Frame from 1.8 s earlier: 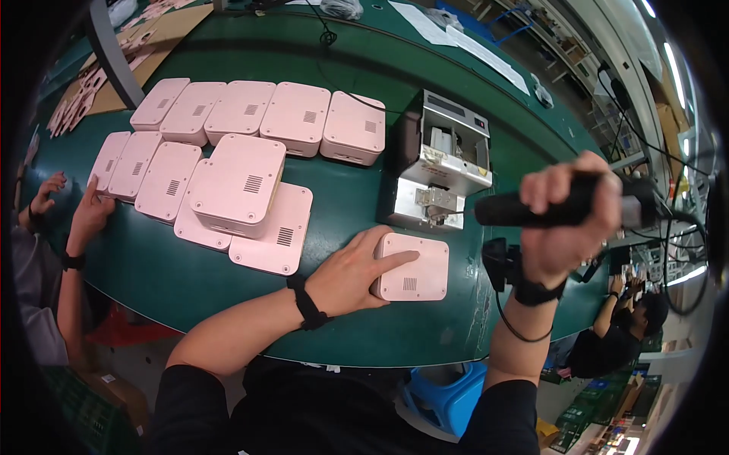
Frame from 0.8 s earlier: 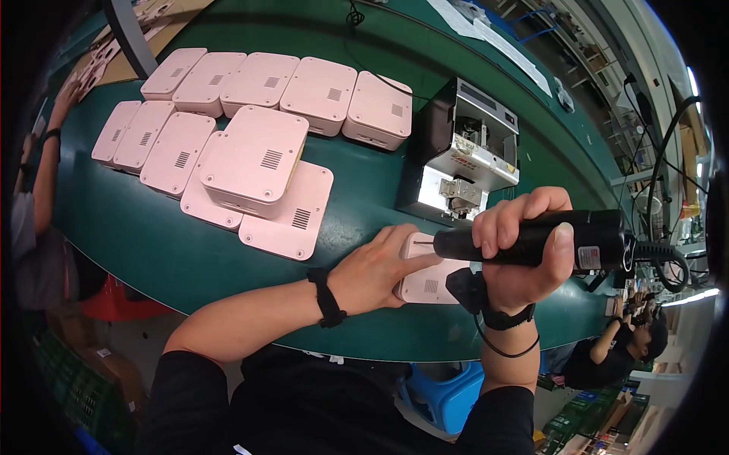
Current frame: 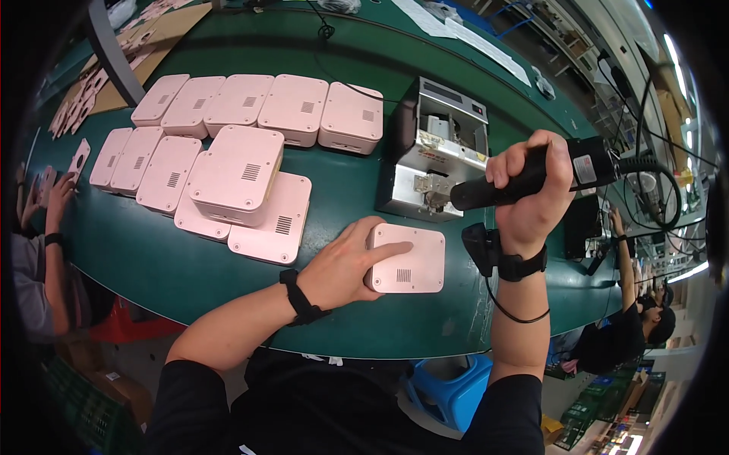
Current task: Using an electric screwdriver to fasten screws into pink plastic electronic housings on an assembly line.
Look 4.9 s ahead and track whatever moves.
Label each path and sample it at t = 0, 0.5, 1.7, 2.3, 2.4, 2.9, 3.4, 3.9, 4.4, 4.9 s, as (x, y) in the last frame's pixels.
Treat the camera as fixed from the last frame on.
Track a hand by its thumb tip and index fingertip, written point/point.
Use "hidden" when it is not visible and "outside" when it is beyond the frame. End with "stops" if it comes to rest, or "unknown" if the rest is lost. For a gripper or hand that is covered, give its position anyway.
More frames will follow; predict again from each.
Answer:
black electric screwdriver: (533, 174) (544, 280) (534, 173) (539, 271) (530, 270) (536, 251) (534, 229) (505, 290) (543, 231) (511, 268)
pink plastic housing: (407, 259) (420, 263) (412, 252) (405, 255) (407, 256) (397, 250) (391, 252) (387, 256) (395, 244) (375, 253)
right hand: (565, 152)/(533, 144) (586, 269)/(554, 251) (566, 139)/(532, 136) (581, 257)/(549, 240) (567, 258)/(537, 244) (577, 236)/(544, 223) (579, 201)/(540, 190) (541, 292)/(506, 260) (601, 221)/(552, 197) (582, 263)/(531, 224)

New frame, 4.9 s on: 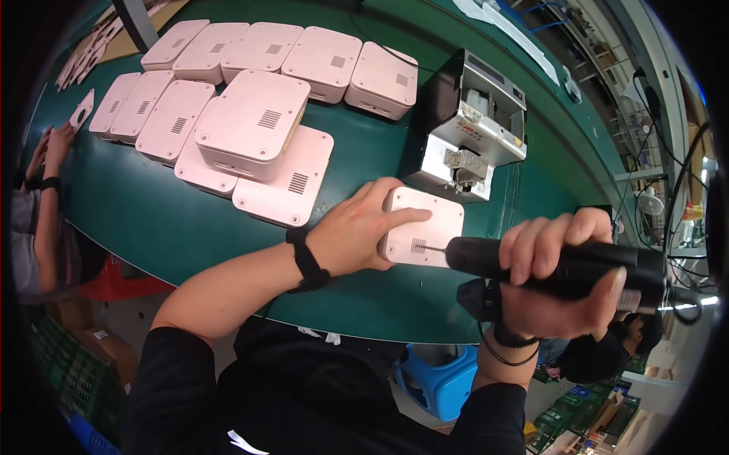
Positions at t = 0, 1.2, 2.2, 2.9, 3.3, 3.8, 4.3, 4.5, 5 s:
black electric screwdriver: (556, 266) (607, 361) (549, 302) (539, 321) (536, 323) (539, 323) (534, 327) (537, 324) (537, 308)
pink plastic housing: (421, 229) (490, 313) (607, 194) stops
left hand: (389, 257)/(428, 215) (454, 293)/(448, 307) (401, 277)/(411, 265) (404, 308)/(400, 300) (446, 249)/(444, 243) (425, 292)/(426, 286) (461, 266)/(459, 260) (509, 129)/(510, 122) (281, 157)/(262, 99)
right hand: (627, 273)/(580, 225) (637, 402)/(634, 366) (574, 294)/(561, 281) (568, 321)/(556, 305) (566, 323)/(555, 307) (569, 324)/(557, 306) (562, 328)/(552, 312) (562, 325)/(553, 309) (565, 305)/(555, 291)

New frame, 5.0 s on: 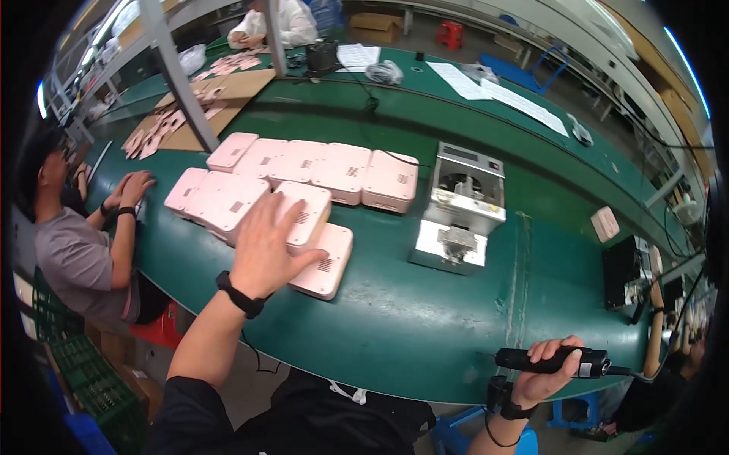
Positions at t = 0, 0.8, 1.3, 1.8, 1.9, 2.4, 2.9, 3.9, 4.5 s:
black electric screwdriver: (551, 362) (547, 336) (533, 215) (532, 251) (528, 258) (519, 261) (525, 240) (523, 250) (524, 239)
pink plastic housing: (298, 214) (438, 330) (423, 309) (420, 305) (422, 306) (422, 304) (422, 305) (442, 312) (453, 306)
left hand: (319, 248)/(303, 206) (410, 359)/(444, 319) (395, 337)/(426, 295) (394, 332)/(424, 294) (396, 332)/(425, 294) (402, 335)/(425, 293) (403, 335)/(426, 294) (421, 339)/(447, 300) (433, 333)/(459, 295)
right hand: (580, 352)/(569, 342) (578, 305)/(572, 301) (541, 173)/(530, 182) (540, 222)/(529, 225) (536, 231)/(527, 232) (524, 240)/(515, 237) (546, 204)/(525, 205) (537, 220)/(521, 221) (551, 209)/(524, 207)

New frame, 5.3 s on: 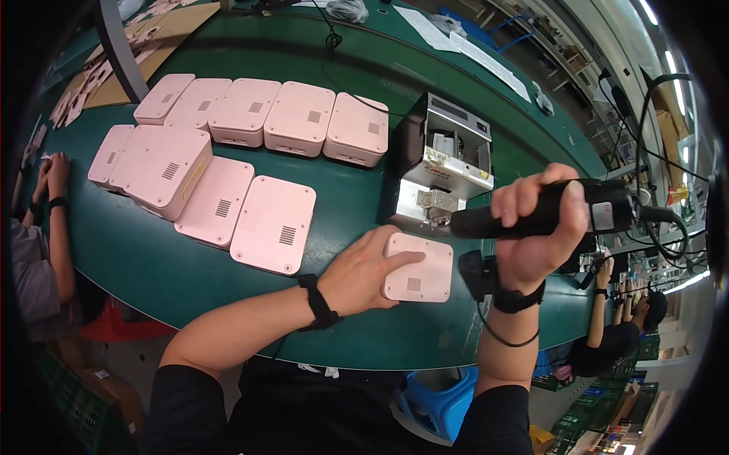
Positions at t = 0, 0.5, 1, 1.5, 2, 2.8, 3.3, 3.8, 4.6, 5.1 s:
black electric screwdriver: (541, 212) (542, 250) (528, 288) (552, 224) (527, 287) (501, 303) (538, 203) (487, 308) (546, 309) (532, 307)
pink plastic housing: (417, 268) (401, 260) (407, 265) (409, 265) (397, 263) (395, 260) (398, 265) (396, 269) (394, 274) (483, 289)
left hand: (394, 296)/(421, 254) (378, 291)/(403, 247) stops
right hand: (570, 185)/(541, 175) (581, 227)/(548, 216) (559, 276)/(533, 264) (589, 205)/(559, 189) (579, 273)/(543, 252) (525, 311)/(505, 276) (572, 175)/(542, 169) (525, 325)/(496, 264) (609, 318)/(575, 279) unknown

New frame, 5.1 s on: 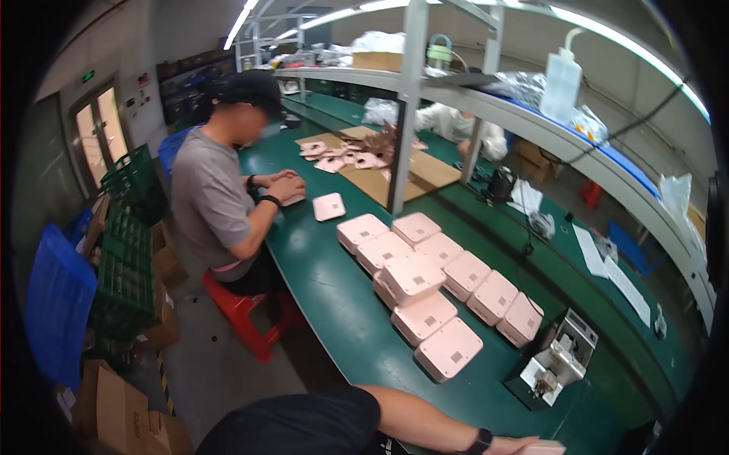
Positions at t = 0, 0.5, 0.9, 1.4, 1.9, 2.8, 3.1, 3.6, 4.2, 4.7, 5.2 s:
black electric screwdriver: (573, 437) (566, 450) outside (609, 386) (595, 403) (605, 390) (594, 386) (576, 389) (603, 376) (578, 386) (582, 384)
pink plastic housing: (543, 448) (616, 375) (616, 375) (616, 375) (616, 375) (616, 375) (616, 375) (616, 375) (616, 375) hidden hidden
pink plastic housing: (449, 349) (457, 354) (451, 396) (493, 424) (491, 416) (493, 417) (493, 415) (501, 418) (511, 421) stops
left hand: (541, 440)/(547, 454) (477, 406)/(497, 369) (426, 415)/(467, 393) (457, 433)/(499, 416) (459, 423)/(500, 407) stops

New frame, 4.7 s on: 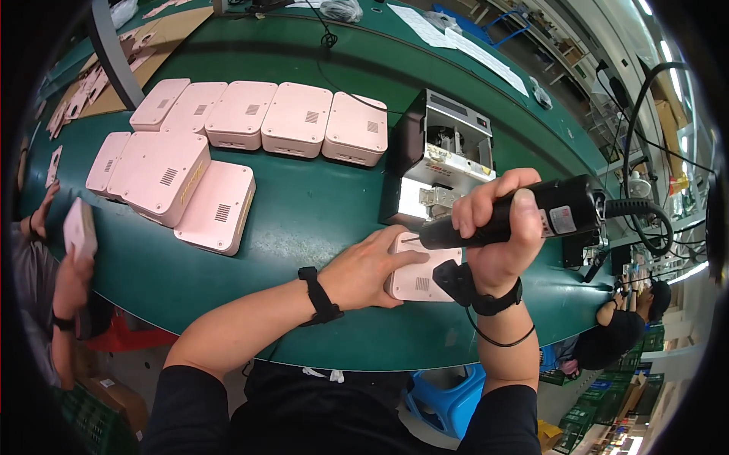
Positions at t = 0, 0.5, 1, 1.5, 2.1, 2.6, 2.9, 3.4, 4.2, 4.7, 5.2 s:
black electric screwdriver: (508, 217) (514, 213) (538, 205) (518, 277) (552, 214) (522, 286) (491, 299) (540, 255) (479, 297) (443, 308) (538, 328)
pink plastic housing: (425, 268) (419, 268) (383, 258) (384, 254) (384, 255) (384, 251) (386, 253) (386, 253) (387, 252) (385, 250) (391, 275)
left hand: (397, 300)/(427, 257) (392, 299)/(421, 257) (358, 290)/(382, 246) (357, 288)/(382, 244) (357, 290)/(383, 246) (360, 286)/(385, 242) (361, 285)/(385, 242) (360, 287)/(386, 244) (366, 286)/(387, 241) (364, 286)/(385, 241) (376, 300)/(377, 254)
right hand: (534, 191)/(508, 183) (538, 188)/(513, 182) (567, 173)/(539, 170) (550, 261)/(523, 248) (587, 190)/(557, 179) (576, 269)/(538, 245) (519, 298)/(494, 265) (586, 237)/(552, 214) (533, 323)/(494, 248) (441, 321)/(431, 266) (553, 339)/(543, 297)

